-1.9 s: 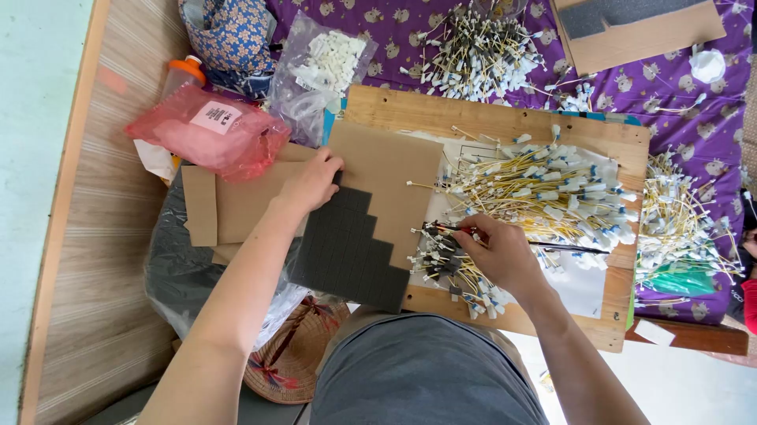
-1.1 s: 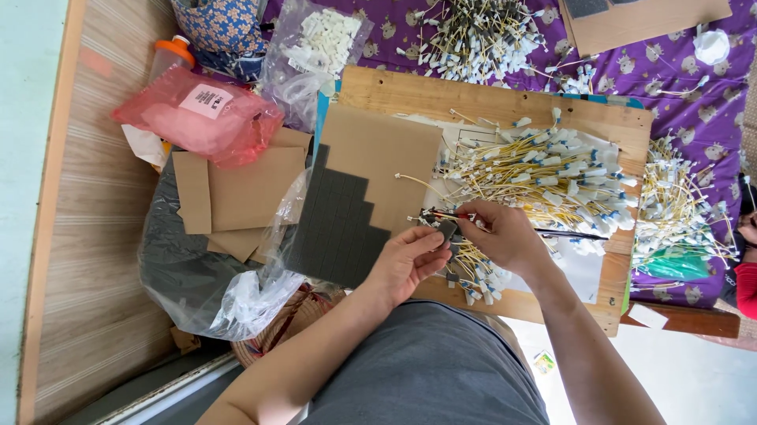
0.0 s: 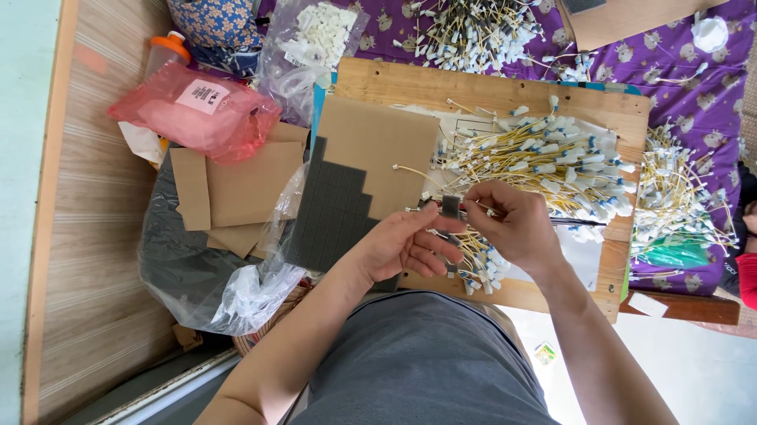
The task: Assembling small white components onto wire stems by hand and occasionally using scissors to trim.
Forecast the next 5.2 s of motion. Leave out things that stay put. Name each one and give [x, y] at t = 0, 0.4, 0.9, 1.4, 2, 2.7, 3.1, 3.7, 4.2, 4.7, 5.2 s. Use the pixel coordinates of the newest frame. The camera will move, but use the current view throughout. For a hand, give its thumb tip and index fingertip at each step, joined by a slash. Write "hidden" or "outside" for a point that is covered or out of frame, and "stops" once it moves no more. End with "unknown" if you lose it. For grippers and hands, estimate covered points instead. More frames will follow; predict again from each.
small dark gray foam pad: [451, 207] [451, 224] [448, 214] [453, 225] hidden hidden hidden hidden hidden hidden hidden
small dark gray foam pad: [319, 149] [319, 149] [319, 149] [319, 149] [319, 149] [319, 149] [318, 154] [316, 160] [307, 152] [439, 227] [448, 219]
yellow wire with white connectors: [459, 211] [465, 218] [452, 217] [448, 223] [461, 228] hidden hidden hidden hidden hidden hidden
left hand: [435, 206]/[463, 229] [440, 220]/[455, 207] [415, 186]/[443, 182] [451, 231]/[446, 191] [464, 237]/[467, 224] [413, 201]/[413, 208] [319, 171]/[326, 144] [323, 174]/[314, 155] [320, 165]/[301, 147] [433, 233]/[431, 228] [448, 221]/[441, 221]
right hand: [469, 206]/[468, 203] [464, 221]/[466, 221] [465, 226]/[466, 224] [459, 229]/[456, 228] [538, 196]/[504, 190] [454, 213]/[453, 206] [461, 216]/[459, 207] [461, 215]/[459, 207] [461, 215]/[461, 207] [460, 214]/[456, 211] [463, 215]/[456, 210]

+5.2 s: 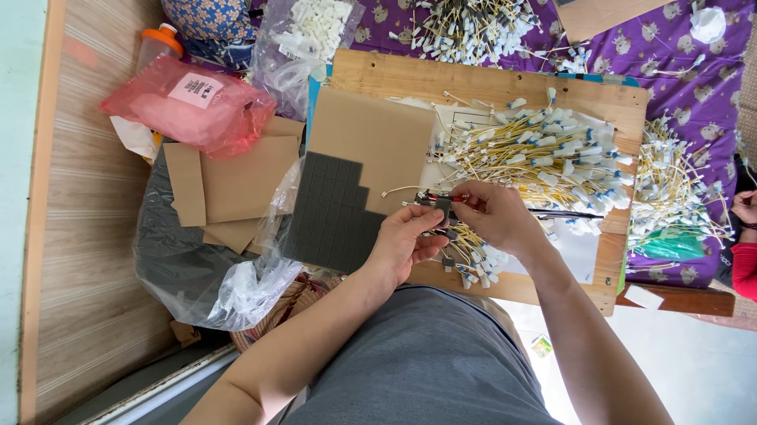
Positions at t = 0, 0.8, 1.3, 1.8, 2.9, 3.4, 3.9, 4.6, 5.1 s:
yellow wire with white connectors: [450, 198] [454, 201] [464, 212] [459, 206] hidden hidden hidden hidden hidden
yellow wire with white connectors: [406, 188] [406, 188] [406, 188] hidden [418, 188] [408, 156] [466, 188] [462, 179] [452, 195]
left hand: [442, 212]/[435, 213] [438, 208]/[430, 223] [426, 187]/[460, 203] [423, 183]/[440, 183] [411, 182]/[412, 170] [381, 170]/[379, 172] [442, 188]/[441, 182] [453, 175]/[455, 166] [470, 180]/[478, 177]
right hand: [457, 206]/[450, 200] [453, 203]/[455, 202] [467, 216]/[467, 214] [466, 213]/[463, 206] [461, 223]/[462, 223] [477, 216]/[466, 210] [525, 190]/[500, 187] [495, 214]/[483, 229] unknown

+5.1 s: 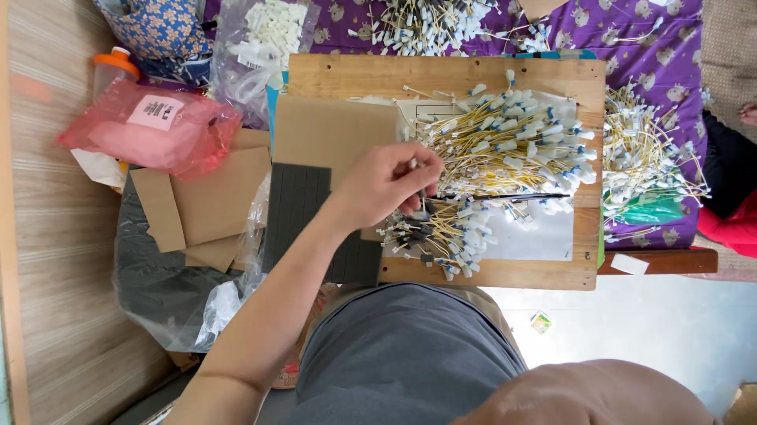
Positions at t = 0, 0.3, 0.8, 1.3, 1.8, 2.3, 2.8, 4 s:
small dark gray foam pad: [324, 179] [324, 179] [324, 179] [322, 185] [320, 190] [416, 211] [419, 204] [406, 193]
yellow wire with white connectors: [421, 192] [443, 211] [417, 192] [411, 193] [420, 194] [419, 193] [430, 193] [417, 207]
left hand: [435, 176]/[443, 172] [431, 221]/[441, 212] [402, 227]/[413, 224] [329, 189]/[335, 173] [330, 195]/[316, 187] [407, 219]/[404, 208] [416, 207]/[410, 208] [372, 190]/[408, 192]

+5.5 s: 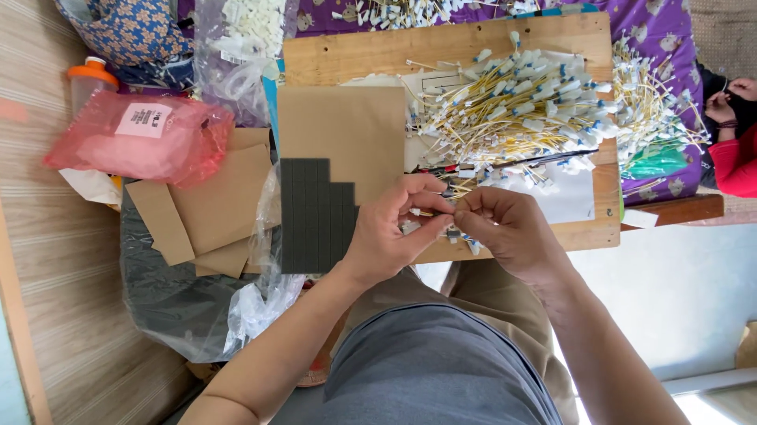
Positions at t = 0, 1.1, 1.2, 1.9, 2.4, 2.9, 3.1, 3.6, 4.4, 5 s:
small dark gray foam pad: hidden [381, 214] [381, 214] [381, 214] [381, 214] [381, 214] [376, 212] [366, 210] [358, 207] [397, 203]
yellow wire with white connectors: hidden hidden hidden [431, 74] [431, 66] [442, 114] [448, 145] [452, 178] [447, 175] [444, 176]
left hand: [451, 224]/[444, 189] [406, 222]/[412, 220] [404, 218]/[410, 215] [403, 91]/[415, 78] [402, 70]/[406, 71] [414, 109]/[422, 107] [437, 156]/[441, 150] [368, 203]/[364, 186] [353, 210]/[352, 196] [394, 206]/[377, 201]
right hand: [455, 216]/[456, 219] [472, 111]/[460, 90] [474, 107]/[465, 98] [471, 108]/[466, 97] [470, 109]/[462, 88] [440, 105]/[422, 64] [459, 158]/[438, 158] [452, 178]/[452, 175] stops

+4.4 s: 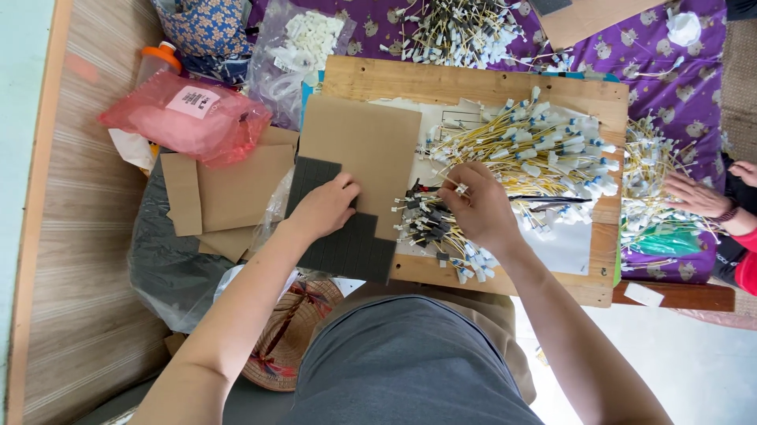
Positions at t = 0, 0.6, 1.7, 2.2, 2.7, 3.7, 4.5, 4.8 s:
small dark gray foam pad: [354, 203] [384, 196] [430, 211] [441, 177] [439, 197] [442, 206] hidden hidden
yellow wire with white connectors: [441, 190] [438, 190] [441, 189] [441, 192] [441, 200] [448, 216] hidden hidden
yellow wire with white connectors: [452, 181] [457, 185] [461, 185] [478, 182] [476, 187] [466, 217] [463, 247] [439, 187]
left hand: [352, 210]/[354, 197] [386, 207]/[372, 200] [437, 193]/[422, 201] [410, 174]/[442, 188] [442, 207]/[439, 185] [444, 211]/[435, 192] [458, 229]/[463, 222] [413, 181]/[411, 182]
right hand: [444, 192]/[448, 191] [444, 196]/[446, 190] [447, 200]/[445, 193] [451, 197]/[458, 191] [448, 202]/[456, 198] [477, 204]/[431, 227] [483, 204]/[443, 204] [440, 190]/[440, 184]

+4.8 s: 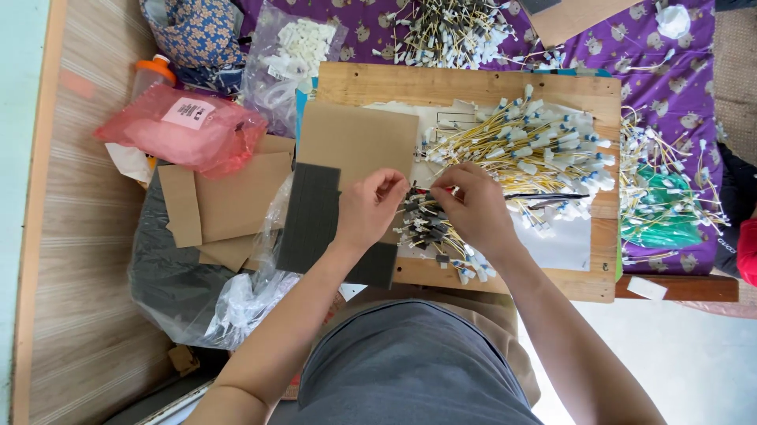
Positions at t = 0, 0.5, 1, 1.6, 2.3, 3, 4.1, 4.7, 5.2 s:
small dark gray foam pad: [334, 179] [334, 184] [406, 208] [431, 198] [435, 184] [442, 190] hidden hidden hidden
yellow wire with white connectors: [434, 189] [441, 191] [438, 188] [440, 189] [453, 194] [452, 199] [453, 229] hidden hidden
left hand: [408, 184]/[406, 185] [333, 192]/[335, 177] [398, 210]/[388, 199] [428, 201]/[423, 207] [405, 183]/[440, 194] [435, 195]/[442, 188] [447, 226]/[453, 215] [433, 221]/[439, 213] [425, 210]/[432, 205]
right hand: [436, 192]/[435, 186] [442, 198]/[444, 189] [444, 197]/[440, 191] [445, 198]/[436, 192] [451, 195]/[451, 197] [457, 205]/[453, 198] [455, 226]/[452, 231] [482, 139]/[467, 120] [487, 133]/[473, 125]

